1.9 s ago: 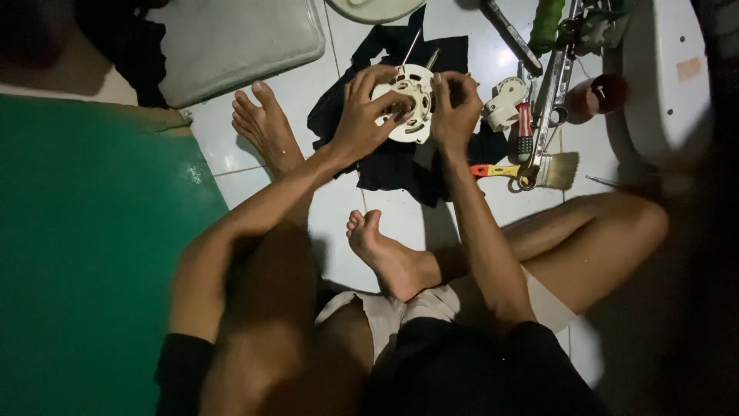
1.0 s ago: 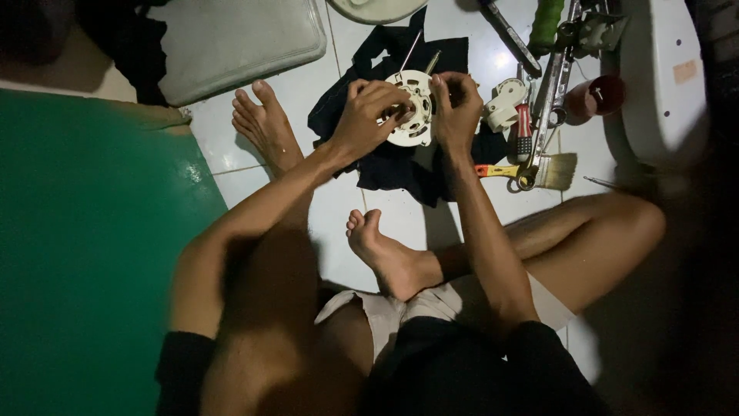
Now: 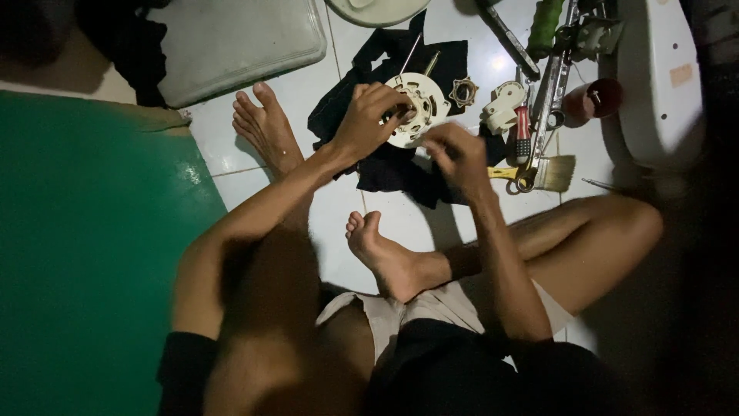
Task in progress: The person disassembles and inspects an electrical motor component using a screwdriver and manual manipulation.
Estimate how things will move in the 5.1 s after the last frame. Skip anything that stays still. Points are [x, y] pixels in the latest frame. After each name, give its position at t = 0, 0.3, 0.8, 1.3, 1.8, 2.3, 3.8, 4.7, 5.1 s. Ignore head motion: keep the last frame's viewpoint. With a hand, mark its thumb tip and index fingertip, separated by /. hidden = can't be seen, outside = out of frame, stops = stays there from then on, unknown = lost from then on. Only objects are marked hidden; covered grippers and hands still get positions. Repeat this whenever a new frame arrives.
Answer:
right hand: [420, 141]/[422, 136] [402, 165]/[398, 160] [406, 159]/[402, 152] [399, 160]/[401, 157] [401, 160]/[402, 157] [402, 159]/[403, 157] [423, 100]/[423, 94] [438, 94]/[432, 86] [431, 95]/[427, 89]

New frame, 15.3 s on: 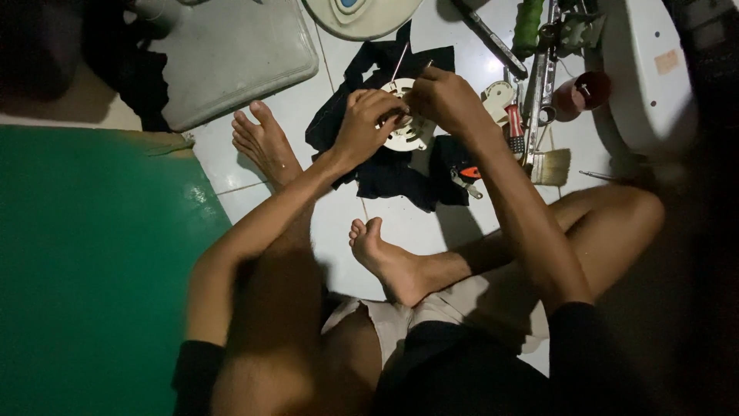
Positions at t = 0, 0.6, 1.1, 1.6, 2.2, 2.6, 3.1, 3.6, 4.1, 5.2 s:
black-handled screwdriver: hidden hidden hidden hidden hidden hidden hidden hidden [397, 238] [528, 120]
black cloth scrap: [397, 184] [397, 184] [397, 184] [397, 184] [397, 184] [397, 184] [397, 184] [397, 184] [361, 252] [412, 231]
right hand: [410, 100]/[414, 95] [415, 102]/[410, 95] [414, 104]/[411, 97] [412, 102]/[412, 95] [416, 101]/[411, 87] [409, 104]/[408, 83] [443, 145]/[447, 136] [364, 166]/[365, 170] [408, 258]/[407, 238] [554, 128]/[565, 105]

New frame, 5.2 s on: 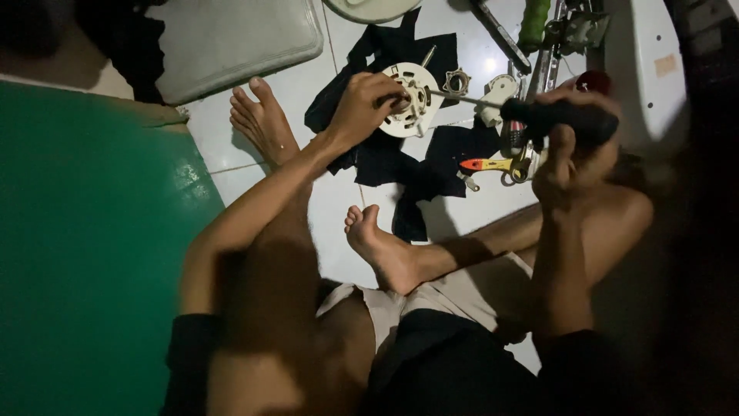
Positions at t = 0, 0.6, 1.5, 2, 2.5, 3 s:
black-handled screwdriver: [533, 113] [500, 88] [444, 63] [437, 57] [445, 59] [445, 55]
left hand: [392, 103]/[404, 93] [394, 105]/[405, 97] [406, 113]/[410, 103] [400, 103]/[401, 95] [392, 95]/[398, 93] [410, 109]/[411, 105]
right hand: [559, 123]/[571, 100] [510, 88]/[520, 71] [440, 59]/outside [416, 57]/outside [431, 42]/[472, 2] [430, 51]/outside

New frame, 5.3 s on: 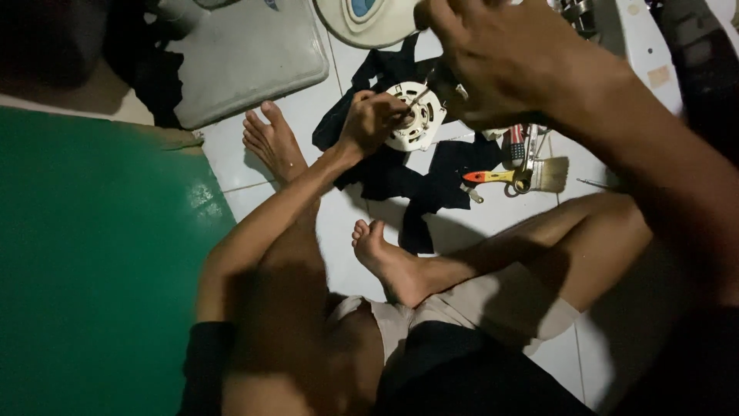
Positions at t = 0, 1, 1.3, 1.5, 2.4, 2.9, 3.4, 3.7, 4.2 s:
black-handled screwdriver: [436, 76] [424, 80] [420, 80] [422, 77] hidden hidden hidden hidden hidden
left hand: [410, 118]/[407, 114] [401, 118]/[396, 110] [404, 118]/[404, 110] [403, 119]/[404, 116] [396, 117]/[400, 99] [401, 126]/[401, 121] stops
right hand: [431, 73]/[447, 16] [423, 58]/[422, 31] [416, 52]/[430, 12] [421, 52]/[463, 22] [417, 162]/[428, 168] [422, 144]/[420, 152] stops

